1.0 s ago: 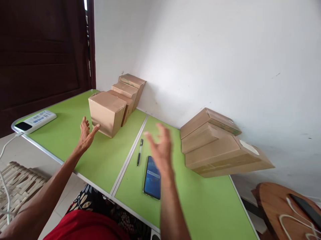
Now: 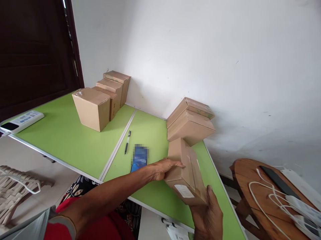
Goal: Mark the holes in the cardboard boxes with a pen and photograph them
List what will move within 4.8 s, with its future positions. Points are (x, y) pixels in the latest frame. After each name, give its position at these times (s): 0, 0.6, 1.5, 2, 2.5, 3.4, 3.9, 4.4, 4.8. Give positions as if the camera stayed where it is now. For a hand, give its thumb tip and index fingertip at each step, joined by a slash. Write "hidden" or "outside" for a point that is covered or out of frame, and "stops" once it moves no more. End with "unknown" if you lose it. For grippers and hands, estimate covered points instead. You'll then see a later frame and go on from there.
narrow taped cardboard box with white label: (187, 172) (119, 168) (103, 141) (93, 167) (84, 189) (83, 201) (83, 202) (87, 196) (85, 200)
pen: (127, 142) (127, 142) (127, 142) (127, 142) (127, 142) (127, 142) (127, 142) (128, 149) (130, 162)
left hand: (188, 166)/(185, 164) (101, 173)/(114, 152) unknown
right hand: (204, 183)/(196, 178) (134, 174)/(137, 159) (99, 175)/(120, 158) (101, 178)/(114, 153) (109, 170)/(112, 157) (99, 154)/(107, 150) (103, 152)/(110, 150) unknown

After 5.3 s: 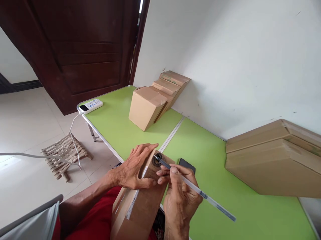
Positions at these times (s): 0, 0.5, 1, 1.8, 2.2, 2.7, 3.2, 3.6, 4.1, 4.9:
narrow taped cardboard box with white label: (140, 199) (141, 200) (140, 197) (135, 195) (138, 198) (139, 202) (124, 214) (136, 200) (137, 196) (132, 195)
pen: (195, 189) (211, 194) (200, 151) (172, 156) stops
smartphone: (187, 166) (187, 166) (187, 166) (184, 175) (183, 177) (192, 192) (152, 184) (179, 188) (190, 182) (185, 183)
left hand: (153, 182)/(160, 145) (153, 183)/(158, 144) (150, 178)/(153, 142) (148, 174)/(150, 141) (148, 174)/(151, 142) (149, 176)/(153, 142) (149, 176)/(152, 143) (148, 174)/(150, 141) (147, 171)/(148, 140) (143, 167)/(143, 139)
right hand: (172, 166)/(170, 168) (183, 168)/(182, 173) (184, 146)/(181, 152) (175, 175)/(192, 184) (175, 178)/(180, 183) (185, 208)/(176, 190) (152, 207)/(149, 175) (183, 198)/(169, 187) (190, 180)/(187, 182) (181, 198)/(187, 194)

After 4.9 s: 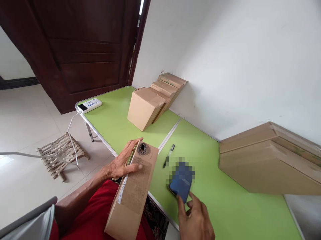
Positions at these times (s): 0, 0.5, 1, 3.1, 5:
narrow taped cardboard box with white label: (131, 192) (119, 181) (138, 114) (137, 111) (137, 111)
large plain cardboard box with corner hole: (268, 169) (268, 169) (268, 169) (267, 203) (186, 200)
right hand: (177, 196)/(183, 192) (131, 186)/(141, 168) (145, 129)/(145, 125) outside unknown

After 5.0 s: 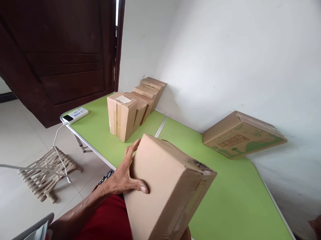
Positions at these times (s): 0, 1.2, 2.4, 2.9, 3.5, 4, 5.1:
large plain cardboard box with corner hole: (166, 190) (149, 182) (135, 201) (105, 212) (111, 209) (125, 195) (130, 204)
pen: (160, 151) (160, 151) (160, 151) (160, 151) (160, 151) (160, 151) (180, 201)
left hand: (148, 188)/(143, 143) (136, 203)/(120, 147) (131, 167)/(140, 161) (120, 170)/(124, 166) (125, 168)/(124, 170) (118, 190)/(125, 162) (124, 200)/(132, 167)

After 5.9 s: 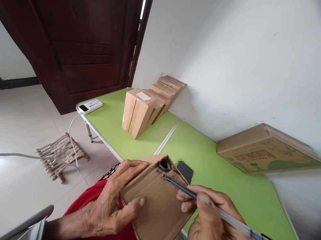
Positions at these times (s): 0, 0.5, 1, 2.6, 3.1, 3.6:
large plain cardboard box with corner hole: (155, 199) (157, 194) (160, 188) (146, 192) (141, 195) (157, 200)
pen: (213, 208) (249, 186) (171, 144) (154, 147) stops
smartphone: (185, 171) (185, 171) (185, 171) hidden hidden (212, 206)
left hand: (141, 199)/(149, 166) (138, 191)/(145, 164) (145, 179)/(146, 155) (142, 216)/(141, 165) (142, 228)/(142, 171) (142, 223)/(143, 168)
right hand: (200, 189)/(190, 189) (219, 162)/(212, 164) (165, 151)/(169, 152) unknown

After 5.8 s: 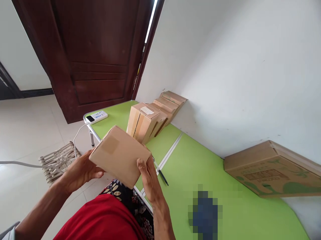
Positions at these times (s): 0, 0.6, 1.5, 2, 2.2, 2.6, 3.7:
large plain cardboard box with corner hole: (121, 156) (126, 131) stops
cardboard box with green print: (272, 171) (272, 171) (286, 201) (291, 212) (279, 210) (287, 206) hidden
right hand: (140, 157)/(143, 143) (168, 151)/(168, 145) unknown

